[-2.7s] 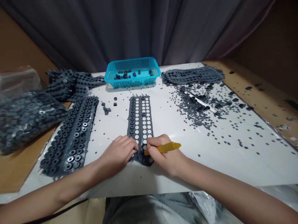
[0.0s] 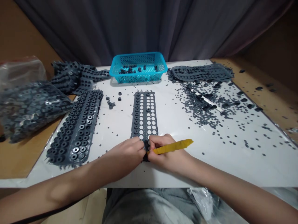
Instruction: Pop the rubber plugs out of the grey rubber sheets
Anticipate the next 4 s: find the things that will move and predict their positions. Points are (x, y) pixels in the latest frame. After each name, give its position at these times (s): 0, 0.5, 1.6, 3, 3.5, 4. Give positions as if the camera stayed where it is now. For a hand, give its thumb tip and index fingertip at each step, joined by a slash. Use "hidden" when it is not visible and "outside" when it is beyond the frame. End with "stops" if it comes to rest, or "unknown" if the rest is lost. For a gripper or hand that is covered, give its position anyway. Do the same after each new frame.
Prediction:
yellow utility knife: (171, 147) (172, 147) (171, 146) (176, 142) (141, 158) (158, 86)
left hand: (138, 155)/(141, 162) (139, 152)/(141, 159) (135, 128)/(136, 129) (132, 63)/(131, 60) (134, 94)/(136, 94) (135, 97)/(140, 96)
right hand: (153, 153)/(156, 155) (154, 152)/(158, 154) (153, 153)/(157, 154) (154, 131)/(149, 132) (136, 166)/(140, 165) (147, 88)/(145, 91)

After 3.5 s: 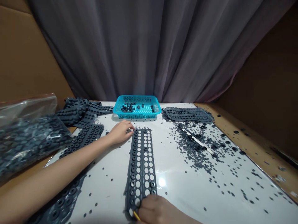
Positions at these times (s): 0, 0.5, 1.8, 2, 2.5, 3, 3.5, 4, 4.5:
yellow utility knife: (137, 217) (155, 127) (153, 133) (154, 133) stops
left hand: (134, 132)/(135, 131) (134, 134)/(138, 133) (136, 134)/(139, 133) (137, 134)/(138, 135) (136, 133)/(136, 135) (135, 129)/(136, 131) (135, 124)/(137, 124) (132, 121)/(136, 126) (134, 126)/(136, 127)
right hand: outside (145, 127)/(143, 130) (143, 131)/(143, 136) (143, 131)/(142, 134) (143, 131)/(145, 133) (143, 131)/(146, 133) (145, 131)/(147, 132) (147, 129)/(148, 132) (145, 131)/(147, 134)

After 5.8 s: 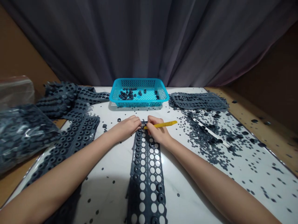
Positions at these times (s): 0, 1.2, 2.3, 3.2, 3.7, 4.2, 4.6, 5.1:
left hand: (141, 126)/(140, 128) (137, 114)/(134, 119) (140, 129)/(139, 132) (141, 125)/(139, 127) (141, 125)/(139, 128) (139, 125)/(141, 127) stops

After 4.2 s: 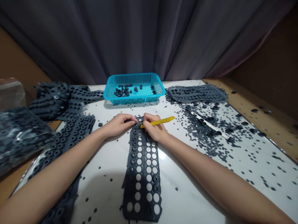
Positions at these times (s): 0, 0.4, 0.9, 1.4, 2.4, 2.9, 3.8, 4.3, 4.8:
yellow utility knife: (158, 122) (158, 122) (159, 125) (165, 121) (161, 121) (155, 121) (157, 122) stops
left hand: (135, 122)/(138, 123) (134, 121)/(136, 122) (136, 121)/(137, 122) (135, 122)/(137, 122) (135, 128)/(136, 127) (136, 129)/(139, 128) (135, 125)/(136, 127) (136, 121)/(135, 123) (137, 121)/(136, 124)
right hand: (145, 122)/(149, 127) (144, 122)/(148, 127) (145, 123)/(148, 126) (149, 118)/(151, 121) (146, 122)/(149, 127) stops

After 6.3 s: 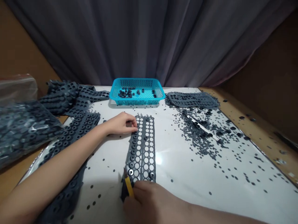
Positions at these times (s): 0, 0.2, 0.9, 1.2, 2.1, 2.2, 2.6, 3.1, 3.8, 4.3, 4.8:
yellow utility knife: (129, 186) (169, 146) (159, 130) (158, 131) (158, 130) (159, 131) (159, 133) (158, 134) (162, 136) (158, 135) (156, 137)
small dark rubber plug: hidden hidden hidden hidden (124, 115) (125, 112) (130, 100) hidden hidden hidden hidden
left hand: (137, 131)/(136, 130) (135, 133)/(136, 132) (135, 133)/(139, 134) (136, 134)/(136, 137) (134, 118)/(133, 119) (135, 113)/(136, 114) (130, 96)/(132, 103) (130, 81)/(129, 75) (132, 196)/(136, 195) (131, 149)/(134, 146) (134, 140)/(135, 141)
right hand: (127, 214)/(130, 214) (149, 144)/(143, 147) (149, 130)/(149, 134) (149, 130)/(150, 137) (150, 130)/(149, 136) (150, 131)/(149, 135) (149, 132)/(149, 136) (149, 133)/(149, 136) (151, 135)/(150, 139) (148, 135)/(149, 141) (149, 135)/(149, 142)

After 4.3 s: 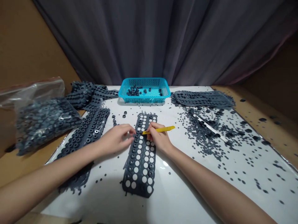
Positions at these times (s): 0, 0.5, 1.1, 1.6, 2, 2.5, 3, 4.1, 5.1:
small dark rubber plug: hidden hidden hidden (132, 123) (132, 125) (131, 126) (132, 125) hidden (140, 125)
left hand: (133, 140)/(136, 138) (137, 133)/(138, 135) (137, 128)/(137, 132) (132, 122)/(134, 122) (130, 122)/(136, 127) (130, 124)/(136, 128) (131, 121)/(134, 125) (138, 176)/(142, 170) (141, 128)/(144, 119)
right hand: (150, 129)/(149, 135) (150, 130)/(150, 135) (150, 130)/(152, 137) (150, 130)/(150, 136) (150, 131)/(149, 136) (150, 131)/(149, 136) (150, 131)/(148, 135) (146, 124)/(144, 126) (154, 121)/(150, 124)

